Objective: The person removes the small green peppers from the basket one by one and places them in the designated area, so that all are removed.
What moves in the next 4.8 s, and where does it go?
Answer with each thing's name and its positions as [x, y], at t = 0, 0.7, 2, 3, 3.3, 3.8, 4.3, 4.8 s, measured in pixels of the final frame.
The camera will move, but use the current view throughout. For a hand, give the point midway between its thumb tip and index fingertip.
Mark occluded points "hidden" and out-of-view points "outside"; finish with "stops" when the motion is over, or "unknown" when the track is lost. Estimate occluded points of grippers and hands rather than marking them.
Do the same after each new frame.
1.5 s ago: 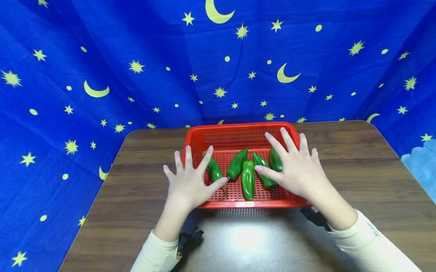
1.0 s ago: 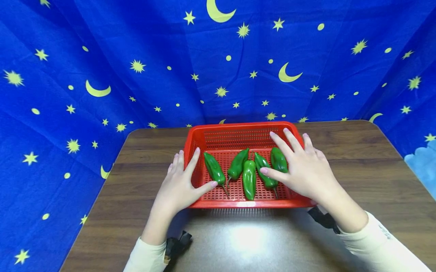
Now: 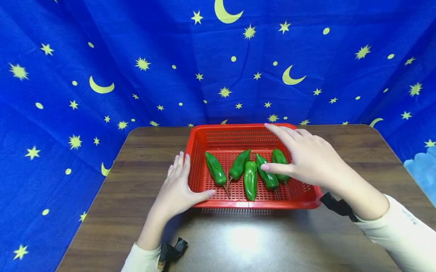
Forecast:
small green pepper: [216, 169] [216, 169] [216, 169] [215, 170] [215, 169] [216, 168] [218, 158] [243, 146]
right hand: [261, 145] [226, 142] [205, 171] [205, 172] [205, 172] [206, 172] [208, 161] [231, 150]

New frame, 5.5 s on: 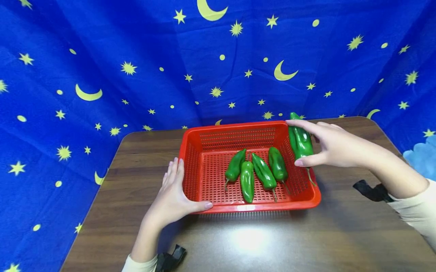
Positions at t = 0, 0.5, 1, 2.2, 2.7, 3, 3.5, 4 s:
small green pepper: [301, 140] [333, 146] [336, 154] [334, 164] [330, 164] stops
right hand: [288, 143] [321, 147] [325, 154] [328, 156] [308, 135] [284, 128] [246, 135] [228, 144]

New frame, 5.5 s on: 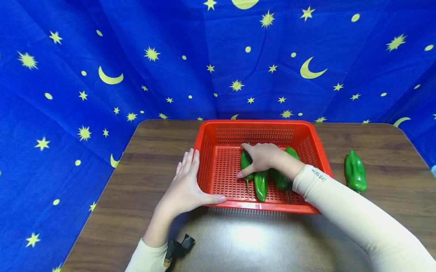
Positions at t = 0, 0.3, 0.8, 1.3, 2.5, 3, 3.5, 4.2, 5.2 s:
small green pepper: [246, 163] [245, 163] [245, 161] [246, 151] [339, 153] [381, 162] [388, 170] [382, 185] [380, 182]
right hand: [238, 159] [236, 162] [235, 162] [235, 150] [325, 150] [364, 155] [374, 163] [368, 177] [360, 147]

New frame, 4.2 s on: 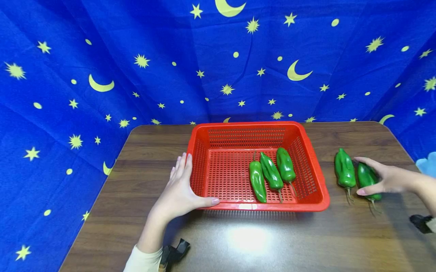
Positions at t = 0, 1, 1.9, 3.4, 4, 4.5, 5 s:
right hand: [356, 174] [346, 145] [262, 140] [245, 172] [246, 181] stops

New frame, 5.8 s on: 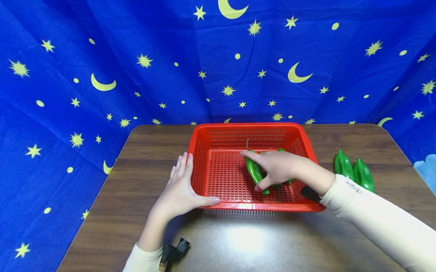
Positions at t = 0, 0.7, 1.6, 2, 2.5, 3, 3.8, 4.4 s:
small green pepper: [255, 172] [270, 168] [351, 166] [362, 178] [362, 192] [363, 197] [362, 225] [362, 225]
right hand: [246, 171] [259, 164] [336, 159] [347, 170] [346, 183] [345, 185] [348, 178] [332, 153]

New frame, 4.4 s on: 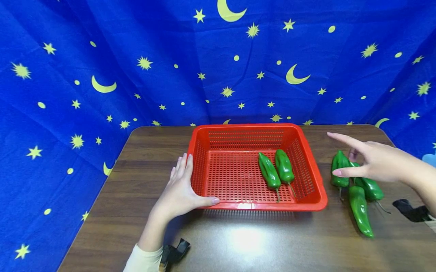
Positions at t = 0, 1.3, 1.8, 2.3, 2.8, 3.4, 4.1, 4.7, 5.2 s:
small green pepper: [269, 172] [269, 172] [269, 172] [266, 172] [266, 173] [265, 165] [289, 154] [334, 154] [361, 159]
right hand: [330, 153] [266, 153] [259, 168] [258, 174] [257, 178] [255, 170] [279, 157] [322, 155] [349, 160]

